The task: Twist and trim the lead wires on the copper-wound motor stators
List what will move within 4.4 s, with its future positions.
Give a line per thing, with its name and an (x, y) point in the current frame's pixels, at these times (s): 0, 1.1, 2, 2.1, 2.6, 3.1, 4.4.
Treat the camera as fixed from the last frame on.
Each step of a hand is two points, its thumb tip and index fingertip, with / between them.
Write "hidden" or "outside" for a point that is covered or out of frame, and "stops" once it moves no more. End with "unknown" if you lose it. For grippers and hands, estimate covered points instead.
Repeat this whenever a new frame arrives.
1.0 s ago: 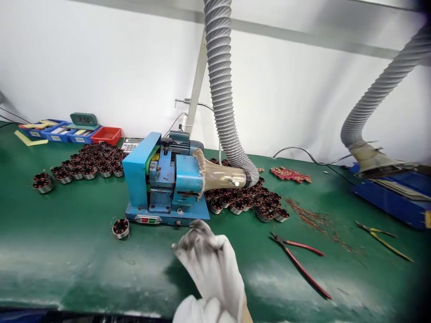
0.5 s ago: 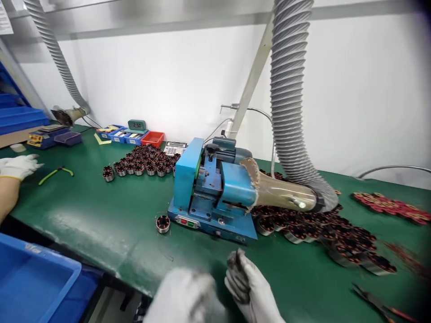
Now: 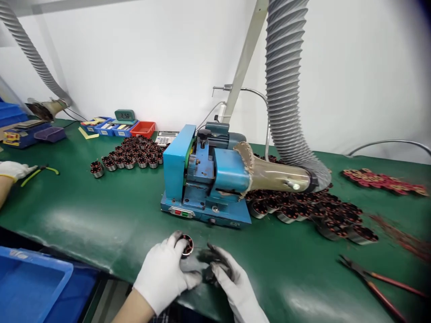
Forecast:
copper-wound motor stator: (185, 246) (199, 262) stops
left hand: (191, 267)/(188, 245) (199, 275)/(194, 234) (203, 260)/(204, 254) (201, 258)/(206, 255) (196, 263)/(196, 251) (185, 252)/(188, 257) (206, 267)/(204, 251)
right hand: (211, 264)/(206, 247) (213, 241)/(208, 236) (205, 267)/(220, 231) (203, 263)/(219, 229) (198, 267)/(213, 227) (196, 268)/(209, 230) (222, 266)/(214, 269)

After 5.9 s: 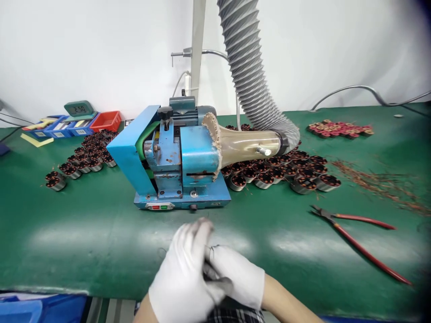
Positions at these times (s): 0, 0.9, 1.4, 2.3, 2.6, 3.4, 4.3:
copper-wound motor stator: (207, 267) (200, 258) (192, 259) (199, 273) (196, 262) (191, 272) (194, 260)
left hand: (210, 283)/(211, 231) (193, 262)/(204, 257) (197, 272)/(195, 245) (196, 280)/(193, 243) (202, 283)/(204, 271) (183, 268)/(195, 249) (196, 294)/(176, 245)
right hand: (203, 273)/(189, 256) (217, 257)/(209, 253) (216, 255)/(198, 248) (224, 264)/(212, 267) (220, 262)/(213, 271) (203, 252)/(202, 269) (198, 270)/(196, 245)

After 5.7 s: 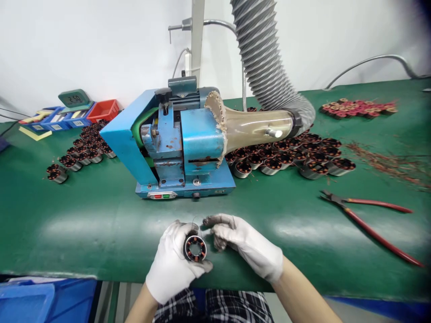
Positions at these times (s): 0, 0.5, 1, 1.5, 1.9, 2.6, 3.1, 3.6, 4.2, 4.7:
copper-wound motor stator: (195, 248) (195, 247) (195, 260) (203, 271) (205, 266) (195, 245) (192, 251) (189, 249) (189, 252) (196, 252)
left hand: (201, 260)/(197, 233) (200, 259)/(194, 234) (203, 272)/(207, 246) (202, 271)/(202, 246) (201, 267)/(193, 238) (194, 258)/(190, 248) (195, 262)/(194, 237) (196, 257)/(193, 238) (193, 261)/(194, 236) (194, 273)/(205, 273)
right hand: (209, 222)/(204, 222) (216, 217)/(212, 212) (221, 258)/(210, 258) (223, 251)/(229, 273) (227, 254)/(221, 266) (220, 249)/(213, 253) (232, 245)/(227, 254) (206, 244)/(208, 257) (209, 252)/(198, 246) (213, 251)/(212, 268)

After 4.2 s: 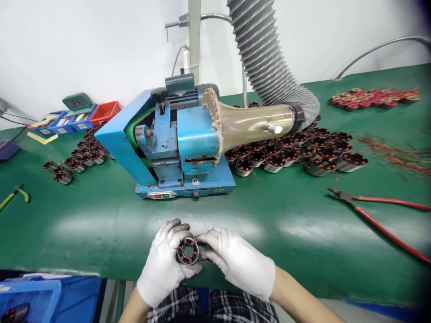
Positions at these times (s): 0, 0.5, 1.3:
left hand: (192, 260)/(193, 235) (191, 272)/(201, 273) (192, 274)/(198, 264)
right hand: (208, 251)/(197, 245) (210, 251)/(209, 267) (213, 253)/(217, 271)

